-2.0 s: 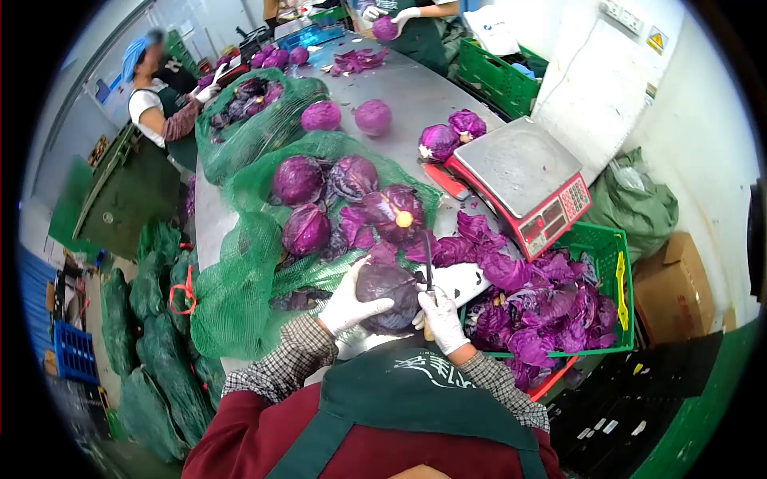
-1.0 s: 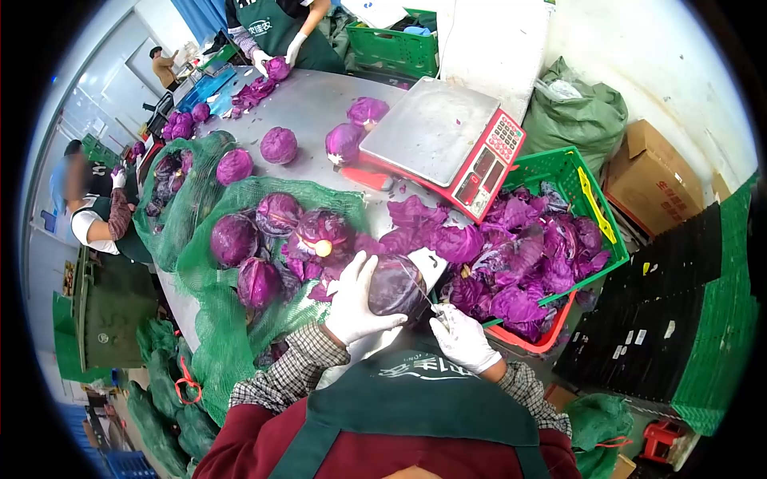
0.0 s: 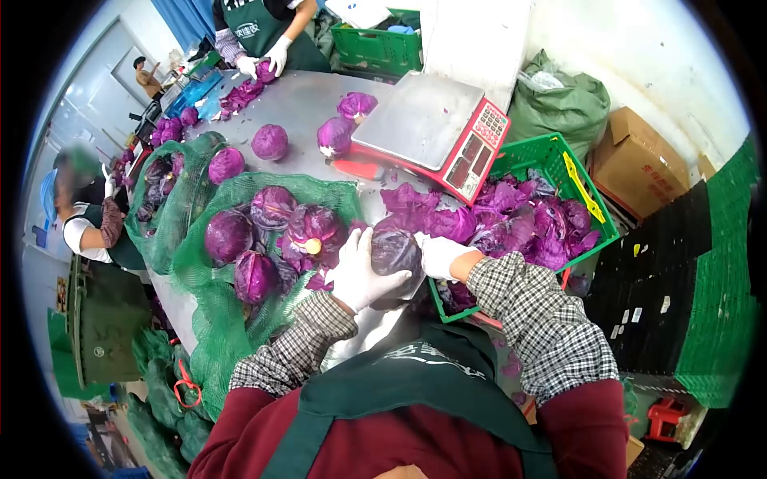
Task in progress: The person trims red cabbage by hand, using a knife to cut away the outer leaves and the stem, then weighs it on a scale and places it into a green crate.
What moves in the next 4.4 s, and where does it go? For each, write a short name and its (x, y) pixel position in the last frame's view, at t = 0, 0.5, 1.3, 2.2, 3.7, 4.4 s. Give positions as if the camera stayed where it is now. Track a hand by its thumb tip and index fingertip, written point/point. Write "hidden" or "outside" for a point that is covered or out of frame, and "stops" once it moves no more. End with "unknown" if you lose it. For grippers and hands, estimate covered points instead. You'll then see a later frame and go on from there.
red cabbage: (393, 256) (379, 276) (380, 278) (397, 263) (383, 279) (380, 281)
curved knife with wooden handle: (421, 265) (415, 264) (405, 263) (440, 230) (558, 210) hidden
left hand: (404, 276)/(367, 226) (387, 304)/(347, 252) (398, 309)/(357, 250) (414, 298)/(379, 242) (392, 312)/(348, 259) (385, 319)/(350, 262)
right hand: (428, 256)/(424, 246) (416, 287)/(416, 264) (411, 292)/(406, 271) (434, 247)/(436, 235) (542, 223)/(566, 209) (469, 237)/(473, 237)

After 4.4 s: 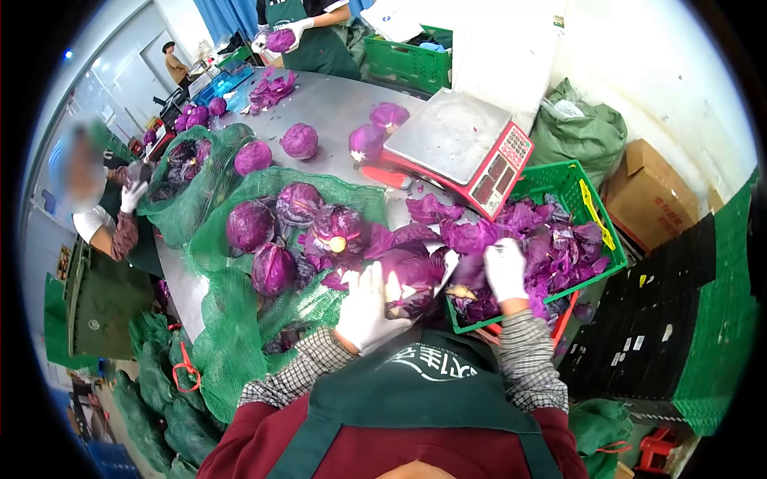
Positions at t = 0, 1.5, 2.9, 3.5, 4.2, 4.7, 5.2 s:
red cabbage: (404, 284) (392, 292) (405, 273) (408, 264) (400, 261) (415, 264) (421, 258)
curved knife with wooden handle: hidden (548, 228) hidden (440, 277) (498, 275) (473, 266) (446, 257)
left hand: (404, 321)/(376, 262) (399, 328)/(368, 268) (413, 305)/(382, 246) (422, 305)/(396, 237) (399, 297)/(389, 228) (417, 301)/(396, 231) (440, 288)/(407, 232)
right hand: (489, 251)/(493, 251) (521, 237)/(520, 238) (522, 238)/(533, 209) (437, 285)/(438, 275) (486, 285)/(492, 282) (468, 262)/(477, 241) (447, 275)/(453, 253)

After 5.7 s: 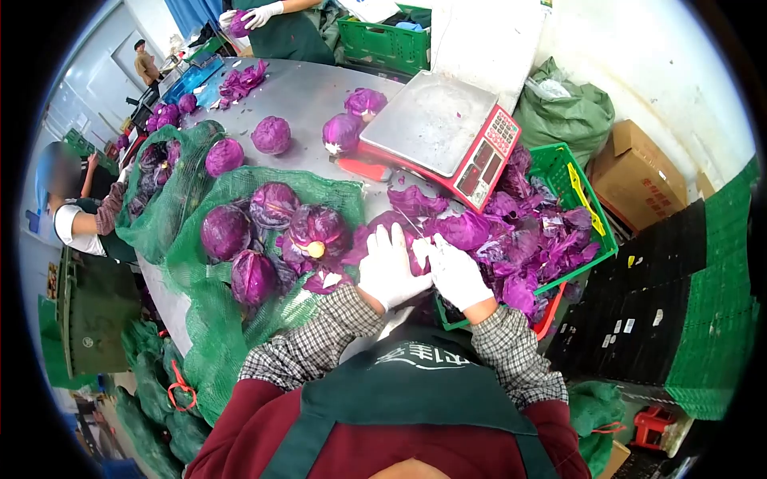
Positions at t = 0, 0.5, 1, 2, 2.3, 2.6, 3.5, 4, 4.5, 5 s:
red cabbage: (400, 251) (375, 295) (391, 282) (392, 264) (388, 275) (353, 296) (393, 286) (379, 290) (356, 291) (353, 285)
curved knife with wooden handle: (425, 238) (434, 249) (427, 254) (416, 262) (436, 243) (433, 247) (419, 261) (443, 239) (406, 277) (385, 269)
left hand: (429, 277)/(391, 224) (379, 332)/(339, 264) (381, 323)/(388, 241) (414, 290)/(380, 236) (408, 300)/(370, 246) (361, 331)/(319, 278) (414, 311)/(386, 254) (388, 319)/(358, 262) (371, 318)/(332, 266) (379, 305)/(332, 259)
right hand: (430, 261)/(425, 244) (440, 277)/(439, 255) (491, 257)/(502, 232) (415, 284)/(416, 264) (438, 263)/(437, 254) (422, 282)/(419, 265) (404, 290)/(410, 252) (446, 258)/(448, 250) (390, 305)/(395, 274) (378, 301)/(382, 272)

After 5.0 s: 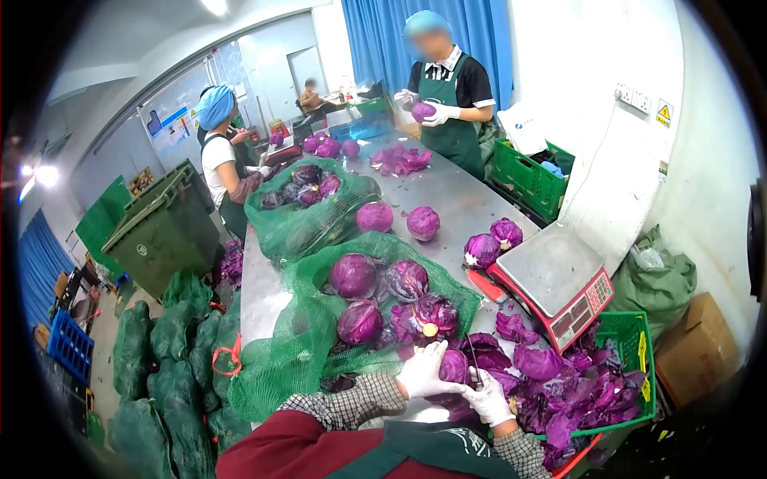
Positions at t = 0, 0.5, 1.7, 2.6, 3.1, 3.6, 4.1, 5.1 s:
red cabbage: (447, 368) (453, 366) (467, 386) (452, 387) (425, 375) (445, 387) (444, 376) (450, 389)
curved knife with wooden handle: (476, 366) (483, 363) (564, 359) (574, 358) (580, 358) (489, 386) (467, 370) (482, 360)
left hand: (462, 389)/(441, 341) (468, 379)/(447, 343) (461, 413)/(460, 355) (449, 415)/(449, 361) (415, 375)/(417, 355) (432, 368)/(459, 394) (448, 404)/(437, 349) (461, 414)/(460, 364)
right hand: (459, 388)/(471, 368) (476, 382)/(477, 370) (561, 366)/(565, 360) (498, 380)/(499, 379) (563, 370)/(572, 364) (473, 393)/(480, 373) (465, 386)/(468, 372) (479, 376)/(479, 369)

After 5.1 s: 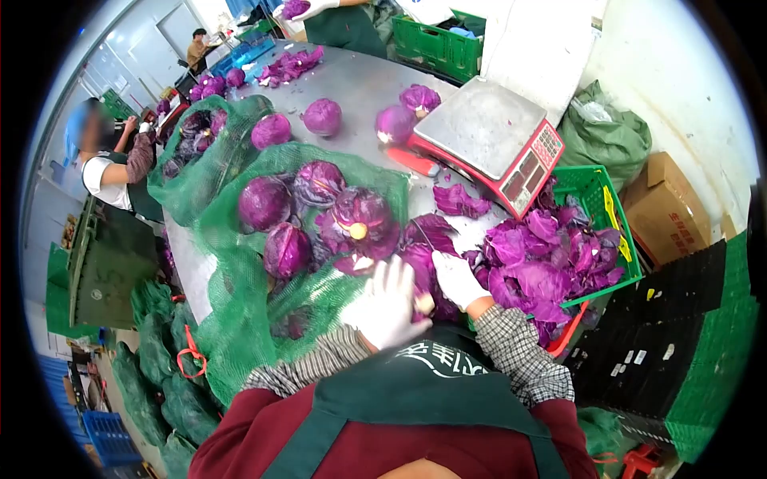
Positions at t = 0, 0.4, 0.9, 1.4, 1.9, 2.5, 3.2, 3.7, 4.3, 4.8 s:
red cabbage: (404, 296) (363, 289) (413, 292) (413, 293) (416, 292) (377, 279) (356, 248) (364, 242) (334, 191) (274, 98)
curved knife with wooden handle: (431, 248) (436, 256) (443, 268) (446, 286) (440, 276) (435, 268) (441, 251) (383, 247) (474, 192) (440, 238)
left hand: (427, 320)/(404, 263) (361, 301)/(337, 268) (418, 321)/(393, 263) (420, 318)/(393, 266) (422, 317)/(399, 264) (363, 277)/(367, 253) (317, 242)/(358, 231) (348, 241)/(344, 234) (293, 187)/(329, 173) (281, 93)/(251, 100)
right hand: (434, 267)/(433, 258) (491, 261)/(490, 251) (448, 289)/(448, 266) (452, 308)/(452, 288) (484, 303)/(481, 293) (423, 275)/(419, 268) (426, 271)/(425, 252) (385, 266)/(380, 233) (445, 210)/(444, 198) (431, 252)/(436, 231)

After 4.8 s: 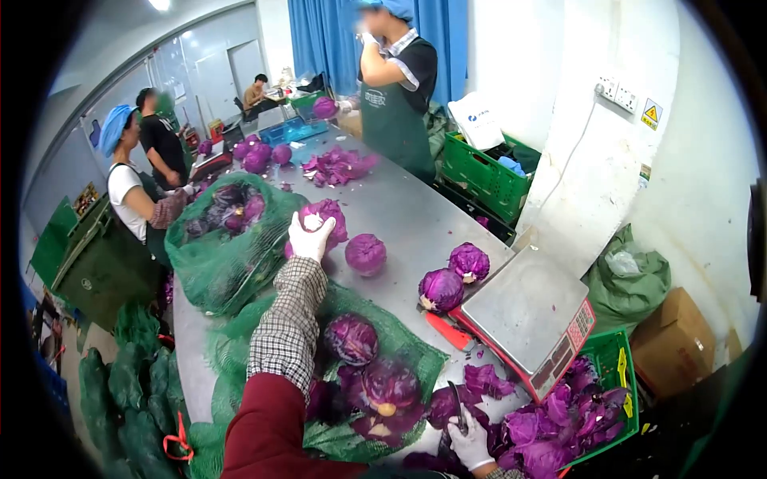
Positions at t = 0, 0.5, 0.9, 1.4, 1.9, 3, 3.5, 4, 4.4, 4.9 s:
red cabbage: (321, 224) (346, 226) stops
curved knife with wooden handle: (461, 416) (463, 417) (460, 413) (524, 438) (579, 452) (445, 414) (488, 434) (517, 460) (473, 467) (460, 452)
red cabbage with protruding stem: (387, 388) (387, 388) (387, 388) (387, 400) (423, 426) (435, 463) (433, 459) (443, 457) (448, 439) (453, 437)
green plastic crate of cabbage leaves: (575, 405) (575, 405) (575, 405) (575, 405) (575, 405) (561, 414) (554, 437) (561, 435) stops
left hand: (331, 222)/(295, 214) (354, 232)/(336, 211) (386, 331)/(378, 295) (383, 426)/(374, 375) (428, 446)/(412, 398) (446, 454)/(446, 444) (474, 477)/(473, 467) (434, 477)/(467, 434) (446, 465)/(446, 404) (454, 462)/(444, 402)
right hand: (450, 428)/(459, 408) (450, 428)/(456, 413) (452, 426)/(454, 414) (573, 424)/(588, 417) (593, 434)/(606, 421) outside outside (497, 473)/(500, 460) (464, 478)/(468, 471) (451, 474)/(454, 468)

